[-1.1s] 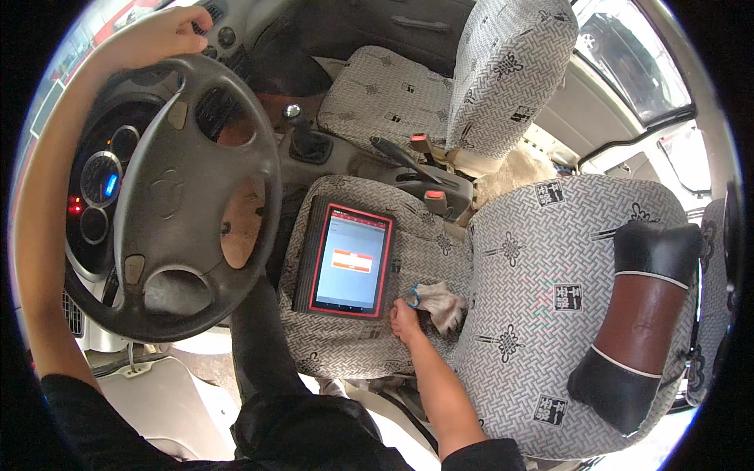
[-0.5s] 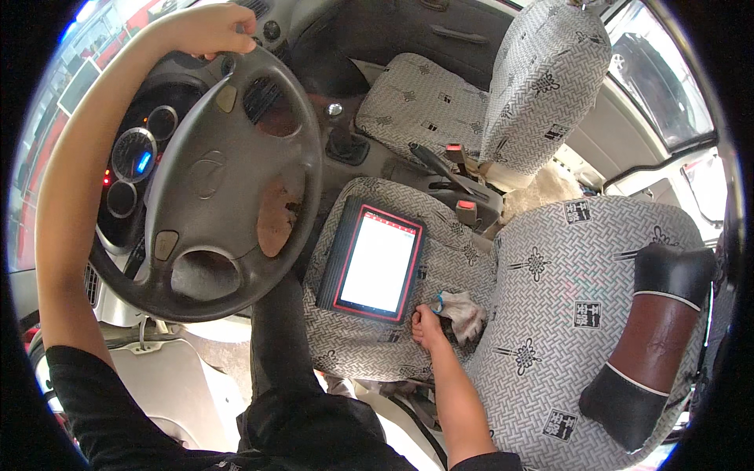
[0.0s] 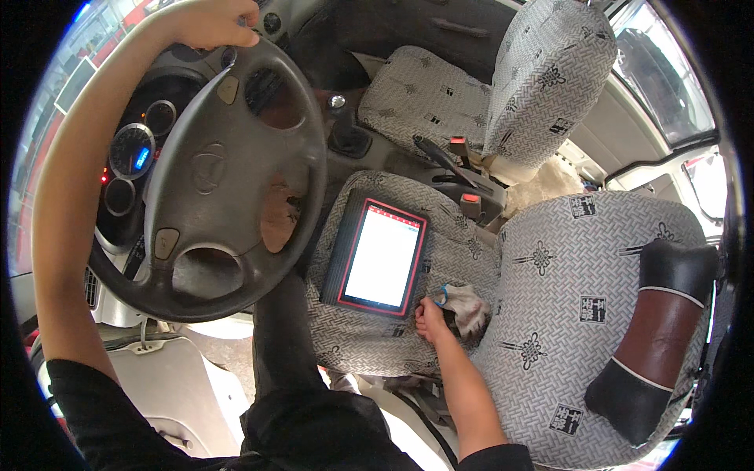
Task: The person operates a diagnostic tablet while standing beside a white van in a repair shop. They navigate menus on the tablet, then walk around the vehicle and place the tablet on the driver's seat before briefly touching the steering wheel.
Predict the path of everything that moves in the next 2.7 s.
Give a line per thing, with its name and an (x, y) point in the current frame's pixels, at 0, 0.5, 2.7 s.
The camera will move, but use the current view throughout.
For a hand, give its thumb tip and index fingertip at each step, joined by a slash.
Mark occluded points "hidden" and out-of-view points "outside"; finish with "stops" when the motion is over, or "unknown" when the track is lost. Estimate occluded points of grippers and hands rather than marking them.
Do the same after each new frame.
left hand: (245, 39)/(246, 22) (264, 32)/(251, 33) (383, 403)/(392, 413)
right hand: (421, 300)/(420, 313) (427, 298)/(417, 314) (398, 451)/(408, 443)

